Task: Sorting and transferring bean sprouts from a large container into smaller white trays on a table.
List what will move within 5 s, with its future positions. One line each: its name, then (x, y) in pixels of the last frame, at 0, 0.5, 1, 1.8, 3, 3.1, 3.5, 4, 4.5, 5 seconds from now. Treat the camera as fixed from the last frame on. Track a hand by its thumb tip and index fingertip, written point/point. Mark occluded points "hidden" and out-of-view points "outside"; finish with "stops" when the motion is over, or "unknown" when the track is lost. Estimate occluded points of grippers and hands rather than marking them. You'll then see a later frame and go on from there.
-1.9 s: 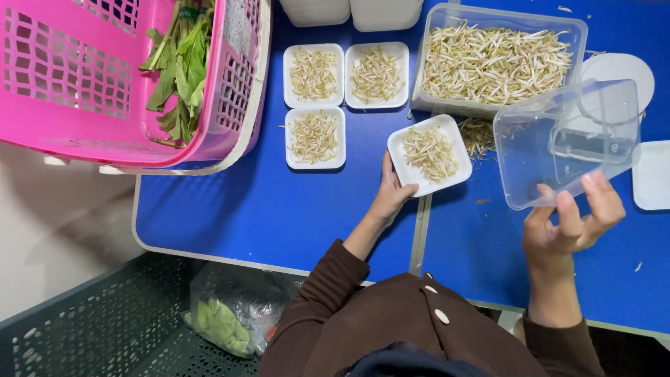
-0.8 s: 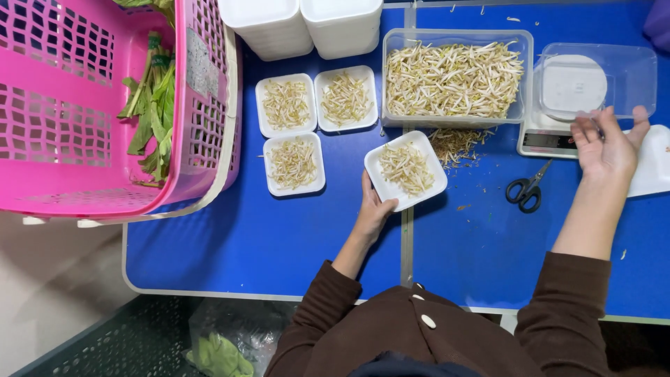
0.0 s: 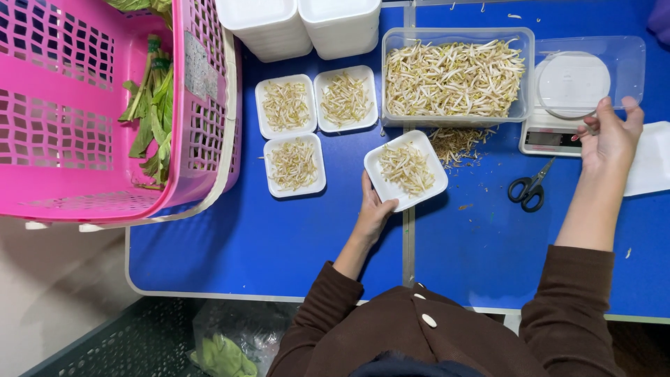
white foam tray of bean sprouts: (406, 171) (406, 172) (412, 180) (419, 190) (419, 187) (419, 189) (423, 197) (421, 197) stops
left hand: (398, 200)/(374, 163) (397, 201)/(375, 162) (402, 207)/(377, 165) (404, 215)/(389, 169) (408, 217)/(386, 171) (406, 217)/(385, 171) (410, 225)/(391, 177) (408, 225)/(390, 178) (407, 224)/(386, 177) (405, 226)/(384, 179)
right hand: (606, 99)/(623, 97) (557, 132)/(562, 119) (410, 197)/(407, 182) (420, 189)/(424, 183) (425, 207)/(422, 203) (423, 206)/(418, 202) (417, 201)/(395, 191) (427, 214)/(407, 204) (429, 214)/(408, 207) (440, 215)/(415, 207)

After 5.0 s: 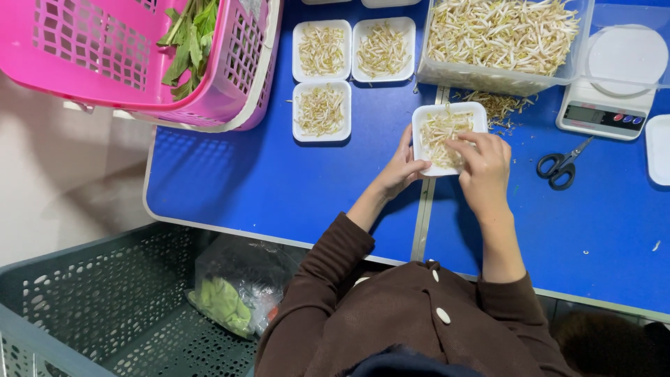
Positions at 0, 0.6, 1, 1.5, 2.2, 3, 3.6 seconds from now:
white foam tray of bean sprouts: (450, 138) (449, 137) (448, 136) (450, 137) (443, 130) (435, 141) (435, 141)
left hand: (434, 164)/(417, 120) (433, 164)/(417, 118) (432, 163)/(416, 116) (434, 164)/(418, 117) (426, 156)/(406, 112) (417, 157)/(410, 116) (418, 158)/(410, 116)
right hand: (472, 157)/(447, 144) (471, 158)/(445, 155) (472, 161)/(443, 150) (468, 161)/(442, 151) (501, 153)/(474, 148) (459, 116)/(455, 111) (455, 120)/(444, 109)

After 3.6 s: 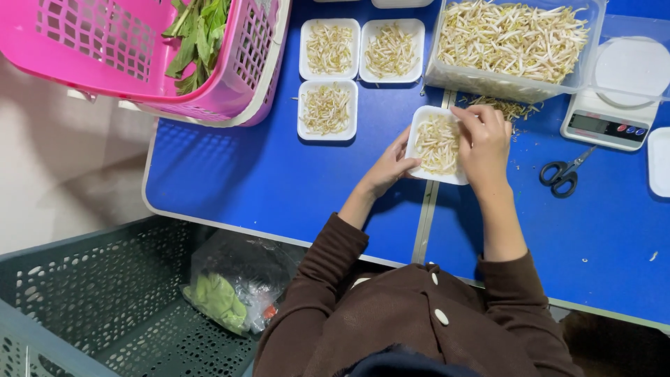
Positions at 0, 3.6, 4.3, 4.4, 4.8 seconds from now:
white foam tray of bean sprouts: (440, 145) (393, 115) stops
left hand: (425, 161)/(418, 119) (551, 269)/(550, 267) (546, 266)/(546, 260) (550, 296)/(548, 298) (557, 286)/(561, 285)
right hand: (464, 125)/(454, 113) (533, 7)/(543, 16) (501, 23)/(521, 25) (500, 25)/(519, 24) (493, 48)/(514, 21)

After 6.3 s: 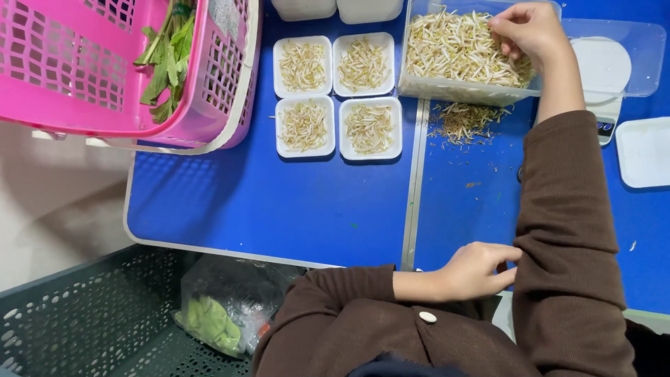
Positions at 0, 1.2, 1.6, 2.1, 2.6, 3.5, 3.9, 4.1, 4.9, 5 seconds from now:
left hand: (517, 268)/(517, 266) (536, 317)/(537, 324) (525, 284)/(534, 283) (527, 267)/(532, 270) (520, 267)/(512, 257) (523, 263)/(510, 257) (524, 257)/(508, 259) (521, 244)/(510, 242) (531, 270)/(514, 265) (532, 272)/(516, 259)
right hand: (491, 23)/(490, 30) (476, 12)/(477, 15) (491, 6)/(494, 6) (497, 4)/(497, 7) (503, 1)/(501, 8) outside/(505, 3) outside/(513, 1) stops

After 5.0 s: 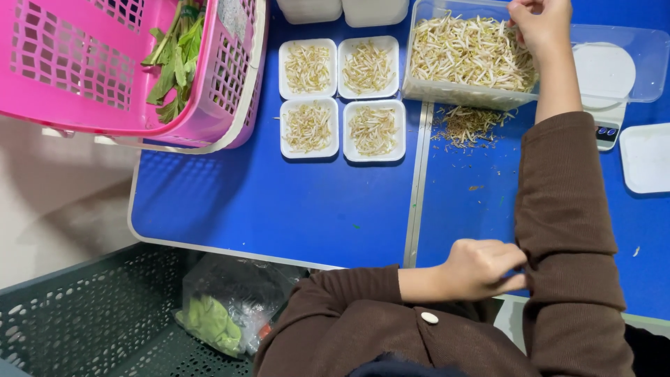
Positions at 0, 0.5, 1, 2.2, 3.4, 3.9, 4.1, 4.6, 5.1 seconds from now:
handful of bean sprouts: hidden hidden hidden hidden hidden (461, 61) (463, 58) (504, 32) (477, 34)
left hand: (532, 274)/(516, 261) (521, 263)/(515, 262) (521, 260)/(518, 258) (524, 255)/(526, 257) (485, 146)/(473, 156) (447, 56)/(455, 64) (444, 41)/(455, 44) (453, 21)/(460, 6) (460, 16)/(485, 8)
right hand: (516, 1)/(515, 2) (513, 0)/(512, 4) outside outside (488, 27)/(487, 24) (454, 76)/(453, 54) (454, 72)/(452, 53) (493, 31)/(501, 21) (470, 25)/outside

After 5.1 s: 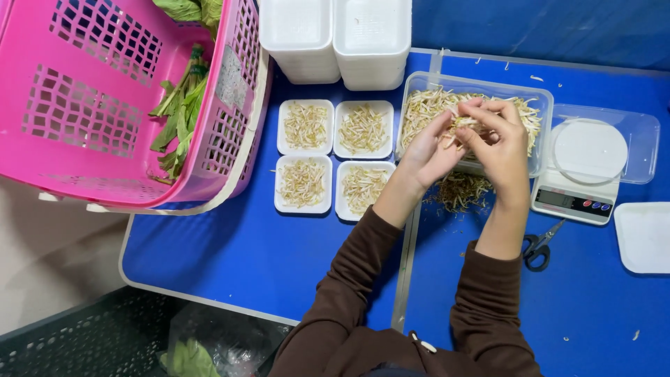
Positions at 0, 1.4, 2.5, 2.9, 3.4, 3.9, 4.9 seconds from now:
handful of bean sprouts: (464, 128) (451, 132) (451, 133) (451, 132) (453, 135) (444, 131) (462, 159)
left hand: (450, 105)/(474, 99) (444, 113)/(471, 104) (444, 112)/(471, 105) (442, 112)/(470, 103) (445, 114)/(471, 106) (433, 110)/(463, 100) (477, 139)/(487, 132)
right hand: (455, 126)/(464, 101) (471, 134)/(467, 128) (477, 130)/(470, 129) (478, 129)/(468, 128) (484, 130)/(467, 124) (481, 146)/(480, 148) (462, 132)/(454, 133)

